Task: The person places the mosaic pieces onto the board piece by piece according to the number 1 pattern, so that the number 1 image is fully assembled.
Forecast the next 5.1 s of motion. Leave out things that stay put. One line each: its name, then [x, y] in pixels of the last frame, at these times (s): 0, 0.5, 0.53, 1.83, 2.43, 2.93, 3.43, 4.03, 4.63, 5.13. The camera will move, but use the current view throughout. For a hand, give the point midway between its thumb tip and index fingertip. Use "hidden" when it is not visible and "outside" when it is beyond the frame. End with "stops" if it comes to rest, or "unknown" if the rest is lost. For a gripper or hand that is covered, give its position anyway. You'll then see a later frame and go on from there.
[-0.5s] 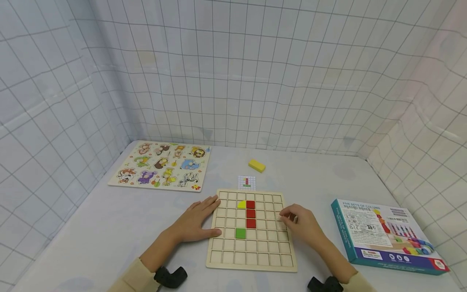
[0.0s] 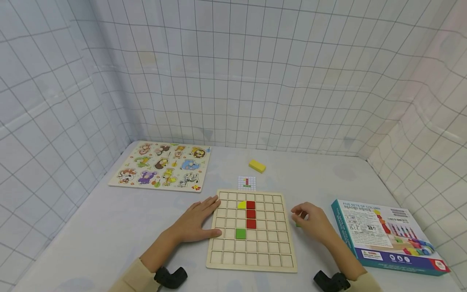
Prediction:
green square mosaic tile: [300, 220] [300, 219] [300, 219] [296, 215] [283, 220] [271, 223] [260, 227] [251, 231] stops
right hand: [284, 214] [285, 221] [286, 221] [281, 215] [268, 220] [255, 225] [245, 228] [237, 231] stops

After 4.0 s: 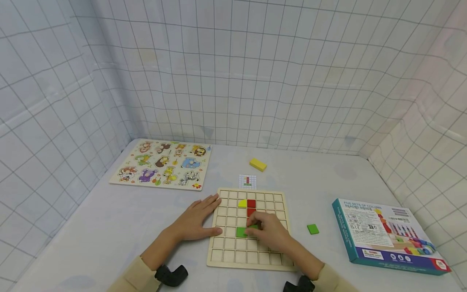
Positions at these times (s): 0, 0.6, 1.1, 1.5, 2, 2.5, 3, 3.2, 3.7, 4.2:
right hand: [238, 229] [238, 232] [240, 230] [242, 231] [257, 225] [274, 220] [288, 219] [291, 220] [299, 229] [301, 229]

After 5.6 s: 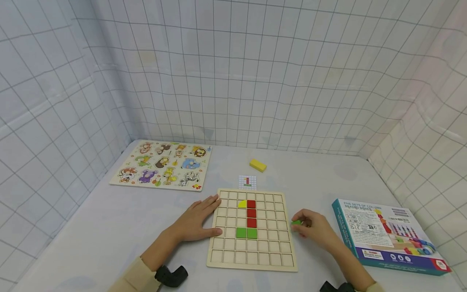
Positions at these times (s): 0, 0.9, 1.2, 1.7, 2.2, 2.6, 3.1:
green square mosaic tile: [297, 223] [279, 227] [273, 227] [267, 229] [263, 231] stops
right hand: [284, 224] [267, 228] [263, 228] [258, 229] [254, 232] stops

